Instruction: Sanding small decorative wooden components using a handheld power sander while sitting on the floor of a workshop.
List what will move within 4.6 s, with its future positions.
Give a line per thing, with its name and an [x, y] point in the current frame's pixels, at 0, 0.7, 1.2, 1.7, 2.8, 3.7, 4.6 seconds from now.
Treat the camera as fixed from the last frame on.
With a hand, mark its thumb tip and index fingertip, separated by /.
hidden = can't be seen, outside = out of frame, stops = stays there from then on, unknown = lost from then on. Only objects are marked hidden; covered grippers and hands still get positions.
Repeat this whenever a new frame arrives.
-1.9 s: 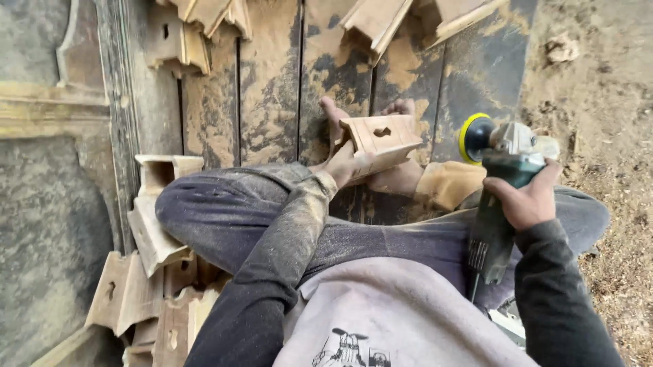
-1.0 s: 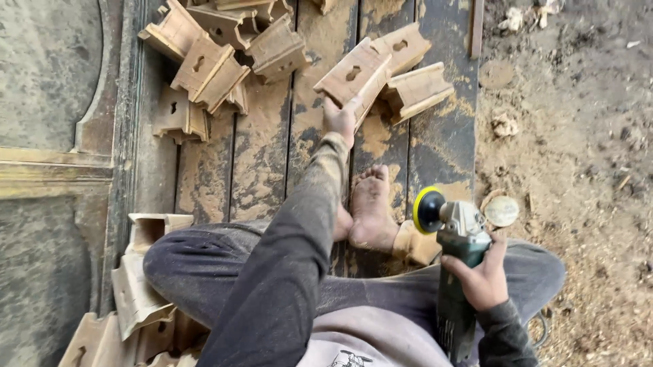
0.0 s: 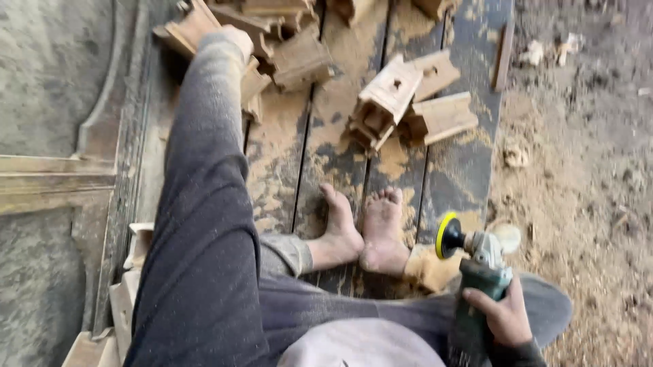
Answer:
green power sander with yellow disc: [480, 280] [455, 274] [408, 259] [418, 260] [479, 267] [410, 262] [448, 263]
hollow wooden block with keyhole cutout: [250, 77] [382, 214] [359, 209] [362, 209] [380, 228] [366, 204] [373, 211]
left hand: [273, 58]/[228, 32] [374, 216]/[352, 197] [385, 235]/[372, 226] [380, 243]/[367, 237] [369, 221]/[329, 187] [371, 243]/[362, 239] [375, 242]/[363, 231]
right hand: [469, 293]/[488, 273] [441, 274]/[473, 245] [393, 268]/[422, 226] [404, 272]/[433, 233] [465, 262]/[506, 246] [395, 271]/[418, 232] [430, 263]/[462, 237]

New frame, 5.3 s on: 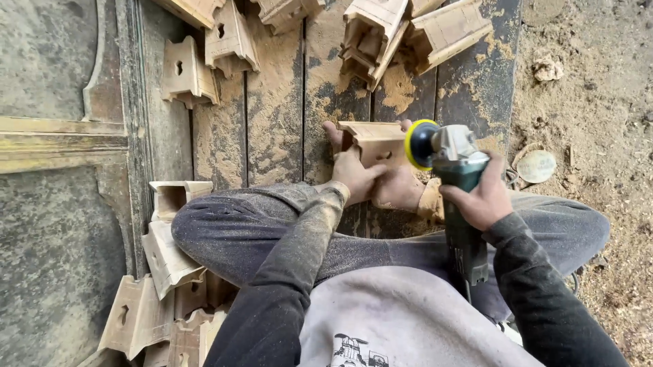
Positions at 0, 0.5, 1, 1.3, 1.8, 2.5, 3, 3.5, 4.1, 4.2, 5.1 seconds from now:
green power sander with yellow disc: [459, 189] [414, 178] [437, 180] [454, 180] [480, 195] [406, 178] [441, 178] [496, 195] [514, 211] [513, 207] [514, 203]
hollow wooden block with keyhole cutout: [375, 145] [360, 138] [369, 142] [374, 143] [379, 152] [365, 139] [372, 141] [379, 158] [374, 163] [368, 160] outside
left hand: [390, 165]/[367, 155] [375, 172]/[365, 172] [381, 166]/[374, 163] [381, 168]/[369, 164] [384, 170]/[378, 153] [373, 178]/[367, 178] [382, 172]/[374, 163] [366, 151]/[359, 156] [365, 188]/[348, 158] [357, 186]/[344, 156] outside
right hand: [439, 186]/[479, 152] [401, 190]/[426, 148] [422, 186]/[451, 149] [436, 180]/[471, 153] [460, 187]/[508, 162] [395, 190]/[417, 149] [426, 186]/[456, 150] [479, 177]/[516, 170] [512, 201]/[536, 197] [511, 201]/[534, 197] [510, 197]/[532, 193]

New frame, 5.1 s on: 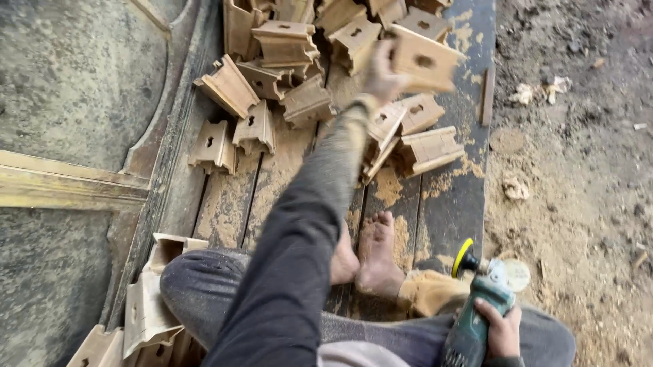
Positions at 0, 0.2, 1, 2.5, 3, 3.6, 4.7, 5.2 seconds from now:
green power sander with yellow disc: [483, 306] [489, 299] [478, 277] [463, 284] [440, 284] [383, 267] [433, 284] [443, 287]
hollow wooden block with keyhole cutout: [423, 61] [456, 87] [435, 70] [435, 70] hidden hidden hidden hidden
hollow wooden block with keyhole cutout: [212, 146] [212, 146] [212, 146] [363, 255] [370, 241] [352, 226] [363, 235] [365, 239]
left hand: [409, 82]/[392, 43] [444, 89]/[432, 63] [313, 114]/[323, 87] [360, 254]/[359, 241] [352, 225]/[349, 233] [368, 250]/[364, 246] [363, 256]/[355, 247] [359, 249]/[357, 233]
right hand: [478, 299]/[499, 298] [483, 298]/[504, 302] [470, 280]/[487, 285] [455, 280]/[485, 270] [426, 282]/[458, 258] [367, 268]/[392, 231] [417, 273]/[451, 252] [424, 275]/[468, 253]

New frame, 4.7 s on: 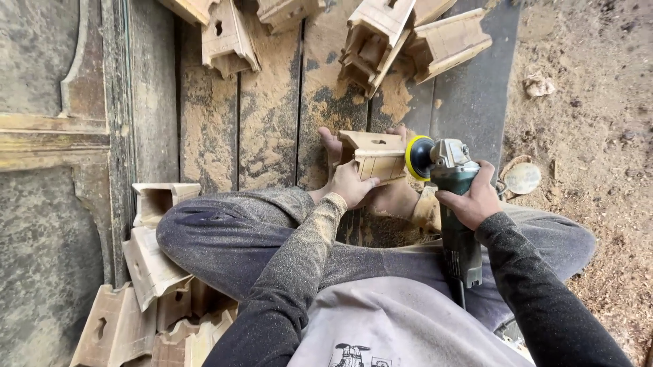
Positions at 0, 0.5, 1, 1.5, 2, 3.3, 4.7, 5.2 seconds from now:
green power sander with yellow disc: [456, 199] [471, 202] [411, 195] [425, 194] [447, 193] [407, 192] [462, 201] [402, 188]
hollow wooden block with keyhole cutout: [375, 155] [380, 159] [357, 145] [361, 147] [369, 150] [360, 144] [374, 150] [359, 145]
left hand: [377, 177]/[367, 169] [374, 171]/[369, 153] [377, 178]/[369, 177] [378, 180]/[367, 176] [380, 175]/[367, 169] [373, 183]/[364, 180] [384, 171]/[370, 163] [374, 176]/[369, 177]
right hand: [438, 189]/[476, 163] [451, 192]/[500, 163] [392, 206]/[421, 162] [407, 199]/[437, 160] [427, 193]/[463, 163] [393, 207]/[417, 163] [444, 198]/[483, 166] [389, 202]/[412, 159]

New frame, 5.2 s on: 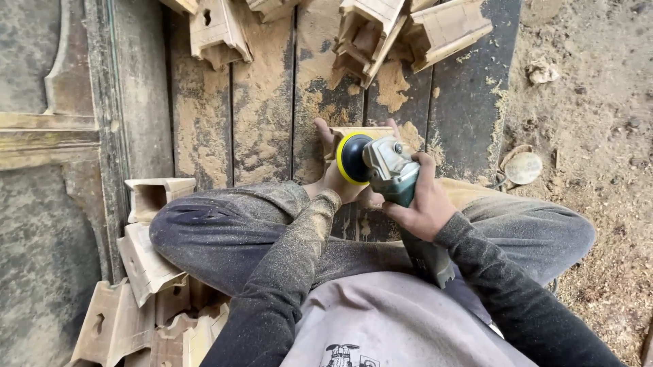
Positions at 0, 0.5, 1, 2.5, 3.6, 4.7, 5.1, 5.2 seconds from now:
green power sander with yellow disc: [400, 189] [423, 192] [452, 189] [417, 144] [440, 144] [425, 144] [447, 143] [424, 145]
hollow wooden block with keyhole cutout: [357, 143] [357, 149] [364, 152] [381, 124] stops
left hand: [372, 174]/[367, 175] [370, 179]/[361, 176] [371, 175]/[362, 166] [409, 145]/[387, 148] [472, 131]/[436, 143] [464, 127]/[430, 139] [486, 135]/[448, 143] [476, 130]/[435, 141]
right hand: [386, 203]/[410, 158] [412, 201]/[435, 161] [434, 183]/[471, 156] [408, 149]/[435, 118] [429, 143]/[450, 128] [415, 150]/[435, 130] [435, 148]/[454, 134] [413, 152]/[435, 133]

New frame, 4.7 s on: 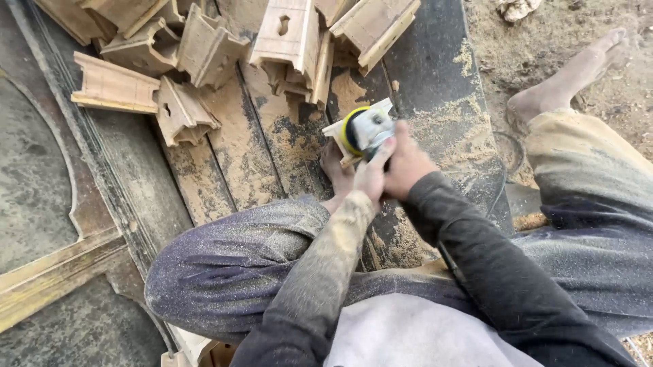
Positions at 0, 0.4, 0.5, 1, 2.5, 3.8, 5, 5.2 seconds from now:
green power sander with yellow disc: [383, 153] [406, 142] [383, 153] [386, 145] [372, 179] [384, 174] [424, 162] [480, 165]
left hand: [404, 130]/[390, 143] [432, 129]/[413, 139] [416, 130]/[397, 143] [412, 122]/[400, 129] [395, 167]/[391, 164] [431, 164]/[421, 157] [429, 163]/[423, 167] [402, 147]/[383, 132]
right hand: [375, 161]/[393, 132] [396, 151]/[415, 128] [377, 163]/[396, 132] [381, 150]/[398, 124] [374, 196]/[389, 153] [390, 194]/[403, 153] [414, 181]/[447, 143] [462, 168]/[514, 142]

